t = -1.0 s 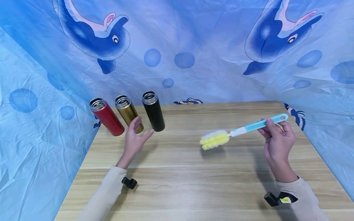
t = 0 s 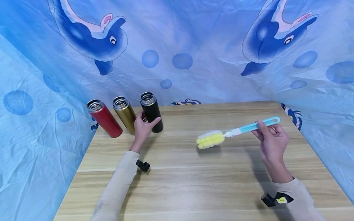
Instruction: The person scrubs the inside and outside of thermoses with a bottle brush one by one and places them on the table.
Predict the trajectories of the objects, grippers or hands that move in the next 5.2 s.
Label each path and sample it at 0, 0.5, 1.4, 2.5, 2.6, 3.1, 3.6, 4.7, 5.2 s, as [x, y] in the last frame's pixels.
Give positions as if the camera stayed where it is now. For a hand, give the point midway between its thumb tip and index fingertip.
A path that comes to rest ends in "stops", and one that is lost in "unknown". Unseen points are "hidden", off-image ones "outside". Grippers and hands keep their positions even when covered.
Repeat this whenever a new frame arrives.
black thermos: [152, 113] [152, 113] [158, 121] [166, 137] [168, 137] [169, 139] [169, 139] [172, 139] [173, 139]
yellow sponge bottle brush with turquoise handle: [239, 131] [238, 130] [240, 122] [245, 110] [244, 108] [238, 104] [233, 105] [223, 111] [215, 115]
left hand: [150, 114] [150, 114] [156, 123] [163, 139] [165, 140] [167, 141] [167, 142] [170, 142] [170, 141]
right hand: [261, 122] [261, 121] [266, 113] [274, 97] [274, 95] [267, 88] [261, 88] [247, 94] [239, 98]

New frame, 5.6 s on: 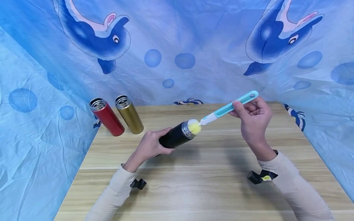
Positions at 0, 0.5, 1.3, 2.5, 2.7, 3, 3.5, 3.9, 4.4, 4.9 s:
yellow sponge bottle brush with turquoise handle: [213, 116] [210, 118] [200, 125] [192, 128] [191, 128] [191, 128] [195, 125] stops
right hand: [236, 101] [231, 105] [219, 112] [209, 117] [208, 117] [208, 116] [212, 114] stops

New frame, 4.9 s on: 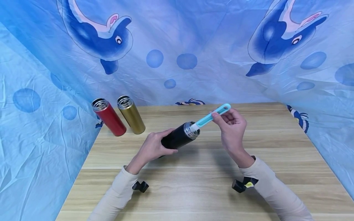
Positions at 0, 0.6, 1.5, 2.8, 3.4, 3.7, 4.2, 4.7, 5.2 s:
yellow sponge bottle brush with turquoise handle: [196, 126] [191, 129] [193, 128] [201, 124] [202, 125] [198, 126] [196, 127] [202, 124] [204, 123]
right hand: [213, 112] [206, 118] [211, 117] [223, 110] [224, 112] [219, 114] [217, 116] [224, 111] [229, 109]

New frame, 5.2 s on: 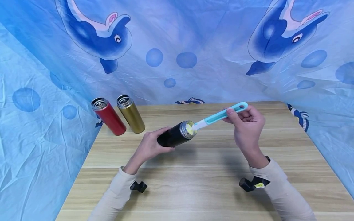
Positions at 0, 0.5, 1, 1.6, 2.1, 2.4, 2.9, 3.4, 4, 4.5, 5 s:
black thermos: [173, 137] [171, 138] [170, 138] [169, 137] [168, 136] [167, 137] stops
yellow sponge bottle brush with turquoise handle: [204, 123] [206, 123] [210, 121] [214, 120] [216, 119] [217, 118] stops
left hand: [170, 140] [169, 140] [168, 140] [167, 139] [166, 139] [165, 139] [164, 139] stops
right hand: [228, 108] [231, 107] [237, 107] [243, 105] [247, 105] [249, 105] [250, 105] stops

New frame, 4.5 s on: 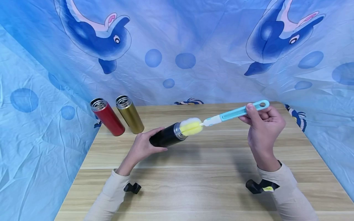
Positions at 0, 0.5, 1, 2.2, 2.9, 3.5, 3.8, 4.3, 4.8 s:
yellow sponge bottle brush with turquoise handle: [218, 118] [219, 119] [220, 117] [225, 119] [236, 116] [233, 120] [228, 122] [226, 119] [224, 114]
right hand: [248, 106] [249, 106] [251, 106] [257, 108] [269, 107] [267, 108] [260, 109] [258, 106] [256, 105]

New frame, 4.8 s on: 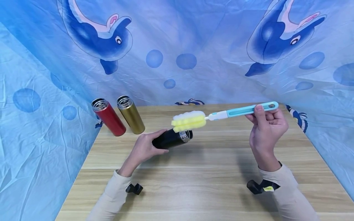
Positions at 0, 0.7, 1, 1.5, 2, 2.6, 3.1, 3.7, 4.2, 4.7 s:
yellow sponge bottle brush with turquoise handle: [225, 115] [225, 114] [227, 112] [230, 112] [233, 114] [235, 116] [236, 119] [237, 122] [237, 119] [236, 119]
right hand: [257, 105] [257, 105] [258, 105] [261, 107] [264, 108] [267, 111] stops

